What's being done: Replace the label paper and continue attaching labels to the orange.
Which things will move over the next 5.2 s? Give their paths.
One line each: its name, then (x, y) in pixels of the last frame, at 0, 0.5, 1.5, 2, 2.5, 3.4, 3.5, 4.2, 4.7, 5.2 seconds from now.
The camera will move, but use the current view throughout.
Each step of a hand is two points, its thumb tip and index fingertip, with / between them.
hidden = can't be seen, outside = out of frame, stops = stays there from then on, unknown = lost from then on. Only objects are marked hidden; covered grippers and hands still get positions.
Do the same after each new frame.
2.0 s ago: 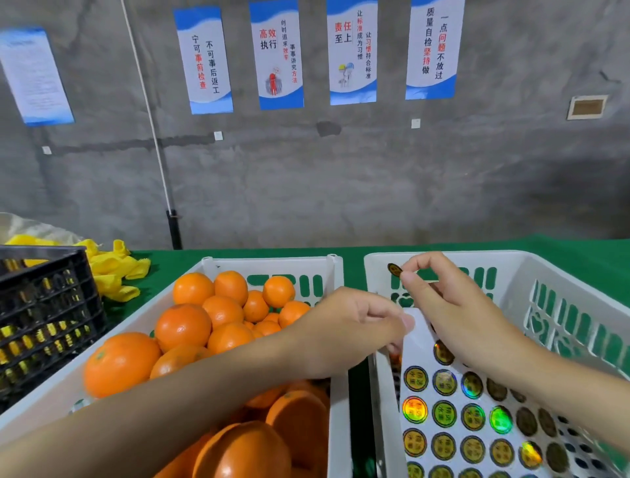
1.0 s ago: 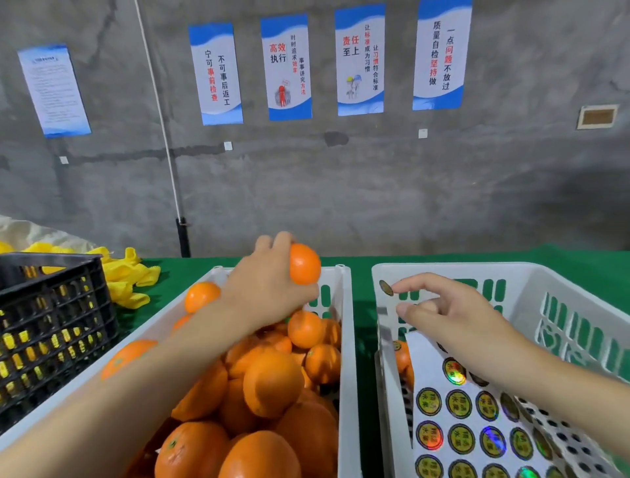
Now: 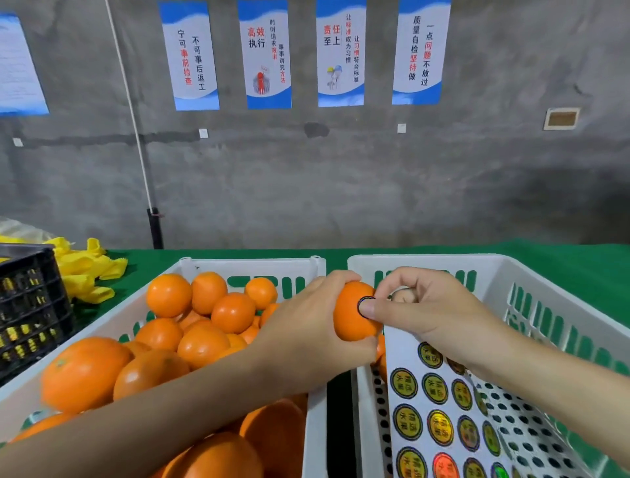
sheet of round holographic labels: (438, 409) (440, 400) (439, 392) (373, 322) (386, 346) (404, 372) (408, 385) (438, 406) (433, 414) (426, 394)
small orange: (356, 311) (373, 323) hidden hidden hidden hidden hidden hidden hidden hidden
small orange: (233, 312) (233, 312) (233, 312) (233, 312) (233, 312) (233, 312) (233, 312) (233, 312) (255, 292) (271, 276)
round holographic sticker: (366, 306) (386, 326) hidden hidden hidden hidden hidden hidden hidden hidden
round holographic sticker: hidden hidden hidden (364, 271) (372, 298) (389, 268) (389, 258) (370, 279) (356, 316) (374, 294)
left hand: (378, 341)/(367, 275) (398, 360)/(391, 286) (406, 328)/(418, 350) (354, 273)/(373, 276) (360, 298)/(384, 288) (361, 316)/(383, 311) (369, 324)/(376, 328) (332, 301)/(345, 313) (242, 330)/(249, 279) (292, 300)/(281, 252)
right hand: (361, 307)/(370, 303) (380, 264)/(384, 263) (422, 246)/(422, 284) (369, 297)/(356, 267) (377, 289)/(358, 275) (396, 261)/(383, 279) (401, 255)/(385, 267) (381, 273)/(418, 325) (365, 312)/(419, 348) (378, 287)/(380, 305)

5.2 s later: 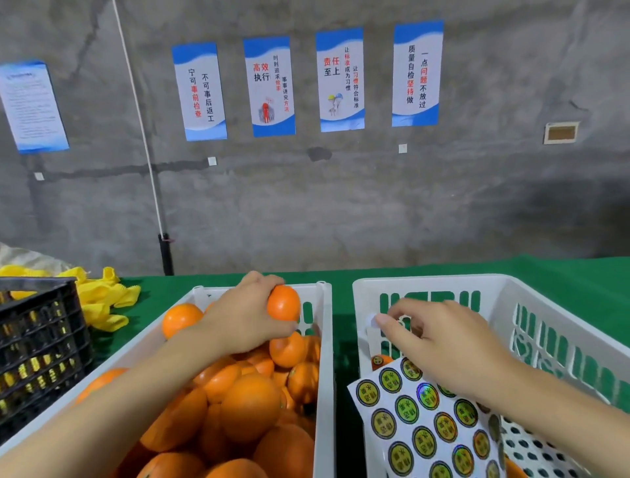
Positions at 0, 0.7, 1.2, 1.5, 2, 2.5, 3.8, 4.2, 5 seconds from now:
sheet of round holographic labels: (428, 419) (430, 423) (433, 427) (431, 408) (441, 408) (431, 416) (395, 376) (396, 375) (424, 421)
small orange: (279, 305) (353, 336) (353, 322) (374, 341) (395, 406) hidden hidden hidden hidden
round holographic sticker: (375, 321) (372, 316) (371, 312) (394, 336) hidden hidden hidden hidden hidden
round holographic sticker: hidden hidden hidden hidden hidden hidden (375, 320) (375, 316) (378, 299)
left hand: (299, 327)/(288, 280) (374, 360)/(370, 295) (370, 345)/(380, 291) (388, 366)/(402, 322) (428, 432)/(441, 406) (395, 359)/(407, 351) (362, 325)/(398, 325) (363, 313)/(389, 321) (404, 343)/(404, 368)
right hand: (378, 315)/(382, 332) (375, 315)/(386, 315) (379, 337)/(365, 308) (437, 273)/(401, 308) (445, 255)/(414, 311) (403, 282)/(423, 328) (374, 322)/(365, 303) (380, 315)/(372, 312) (390, 294)/(382, 303)

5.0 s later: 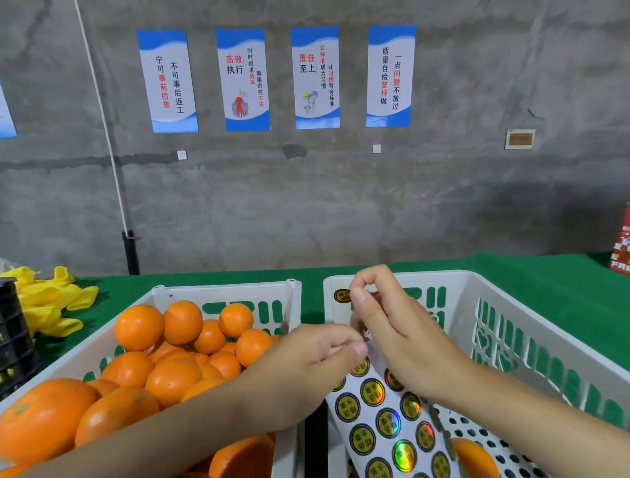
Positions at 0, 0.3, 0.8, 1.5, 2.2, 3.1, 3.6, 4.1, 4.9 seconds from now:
sheet of round holographic labels: (386, 419) (392, 421) (392, 423) (393, 426) (396, 415) (408, 420) (419, 410) (426, 395) (402, 401)
small orange: hidden hidden hidden (249, 307) (316, 333) (325, 340) (355, 368) (372, 403) hidden
round holographic sticker: (343, 296) (340, 308) (331, 316) (329, 313) (327, 316) (335, 333) (366, 349) (398, 407) hidden
left hand: (368, 340)/(368, 365) (348, 323)/(348, 359) (235, 364)/(231, 339) (273, 320)/(259, 288) (341, 359)/(335, 301) (349, 374)/(347, 303) (388, 408)/(376, 324) (390, 440)/(405, 364) (356, 339)/(360, 332)
right hand: (354, 290)/(346, 300) (349, 301)/(347, 311) (347, 301)/(333, 318) (340, 308)/(331, 315) (338, 313)/(330, 319) (335, 316)/(349, 321) (370, 268)/(362, 289) (393, 250)/(392, 285) (360, 275)/(356, 297)

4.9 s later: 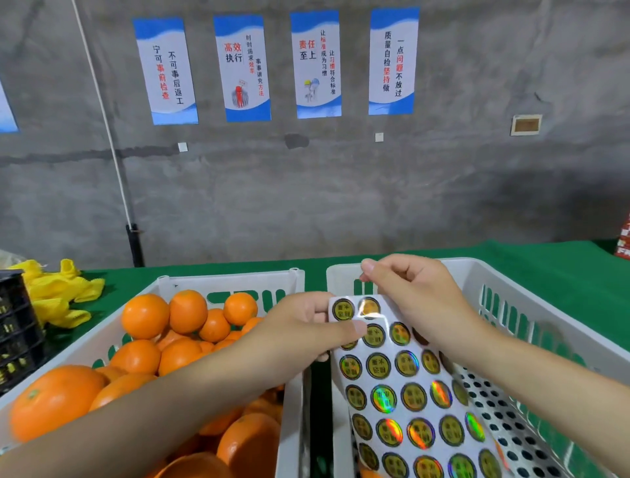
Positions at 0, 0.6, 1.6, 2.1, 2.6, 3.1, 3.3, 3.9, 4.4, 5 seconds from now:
sheet of round holographic labels: (406, 384) (356, 357) (373, 327) (393, 405) (406, 417) (419, 432) (422, 418) (414, 411) (402, 413) (396, 392)
orange: (207, 386) (207, 386) (207, 386) (207, 386) (207, 386) (244, 359) (293, 298) (313, 333) (313, 335) (346, 348)
round holographic sticker: (369, 309) (343, 291) (351, 277) (349, 288) (331, 320) (323, 339) (332, 313) (331, 317) (334, 316) (362, 330)
left hand: (360, 325)/(363, 318) (338, 307)/(346, 297) (346, 305)/(364, 302) (368, 334)/(373, 353) (238, 359)/(218, 362) (259, 367)/(253, 343) (307, 321)/(301, 274) (343, 363)/(346, 295) (345, 361)/(348, 294) (380, 384)/(374, 302)
right hand: (363, 262)/(359, 284) (351, 287)/(345, 272) (360, 275)/(357, 282) (356, 284)/(358, 293) (335, 311)/(339, 320) (327, 330)/(330, 337) (332, 307)/(333, 311) (332, 308)/(329, 314) (331, 313)/(339, 319) (375, 239)/(368, 277)

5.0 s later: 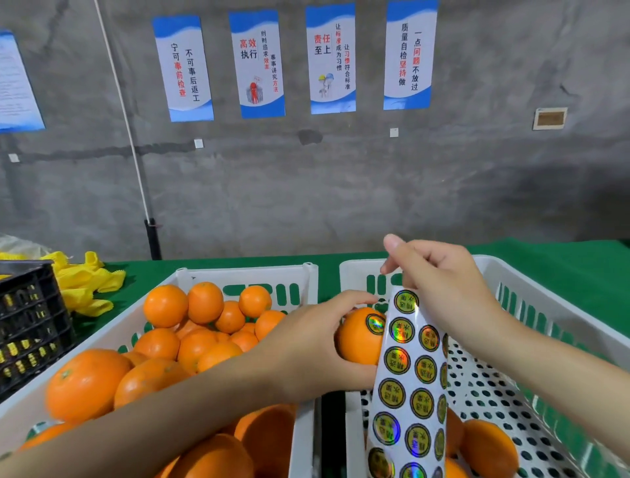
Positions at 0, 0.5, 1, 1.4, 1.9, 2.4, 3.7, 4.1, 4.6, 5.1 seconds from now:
sheet of round holographic labels: (408, 384) (413, 387) (412, 395) (365, 347) (375, 363) (379, 371) (431, 420) (424, 407) (446, 379) (449, 382)
orange: (362, 336) (372, 391) hidden hidden hidden hidden hidden hidden hidden hidden
small orange: (219, 359) (219, 359) hidden hidden hidden hidden (220, 363) (266, 307) (350, 318) (346, 321)
round holographic sticker: (406, 302) (399, 312) (390, 323) (351, 277) hidden hidden (337, 318) (348, 300) (373, 277) (371, 281)
left hand: (393, 377)/(387, 296) (394, 416)/(396, 382) (381, 334)/(385, 341) (345, 281)/(355, 287) (346, 292)/(360, 294) (350, 296)/(359, 308) (235, 384)/(234, 345) (280, 318)/(269, 294) (364, 323)/(361, 279) (356, 319)/(359, 283)
right hand: (390, 233)/(382, 272) (382, 242)/(377, 292) (372, 261)/(372, 299) (360, 294)/(347, 276) (357, 295)/(346, 290) (364, 287)/(355, 301) (346, 307)/(348, 328) (361, 293)/(355, 310) (376, 278)/(375, 281) (374, 279)/(372, 284)

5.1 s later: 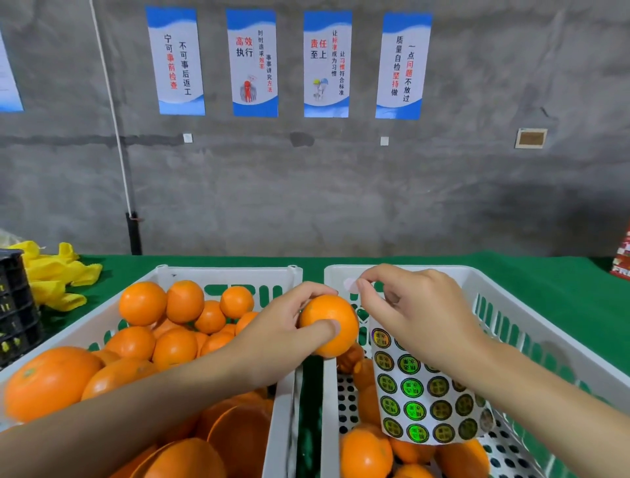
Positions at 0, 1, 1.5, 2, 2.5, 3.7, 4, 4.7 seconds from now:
sheet of round holographic labels: (425, 389) (419, 387) (432, 410) (428, 372) (399, 388) (353, 345) (357, 344) (353, 339)
small orange: (329, 325) (328, 315) (329, 311) (361, 358) hidden hidden hidden hidden
round holographic sticker: (355, 287) (341, 294) (339, 292) hidden hidden hidden hidden hidden
left hand: (338, 324)/(343, 288) (343, 315)/(335, 272) (338, 310)/(331, 267) (368, 384)/(389, 319) (365, 348)/(359, 307) (334, 303)/(350, 304) (332, 300)/(347, 296) (330, 303)/(331, 319)
right hand: (358, 285)/(356, 289) (346, 302)/(339, 307) (354, 309)/(328, 285) (395, 262)/(381, 264) (374, 256)/(354, 255) (346, 298)/(338, 282) (348, 299)/(342, 289) (347, 307)/(340, 294)

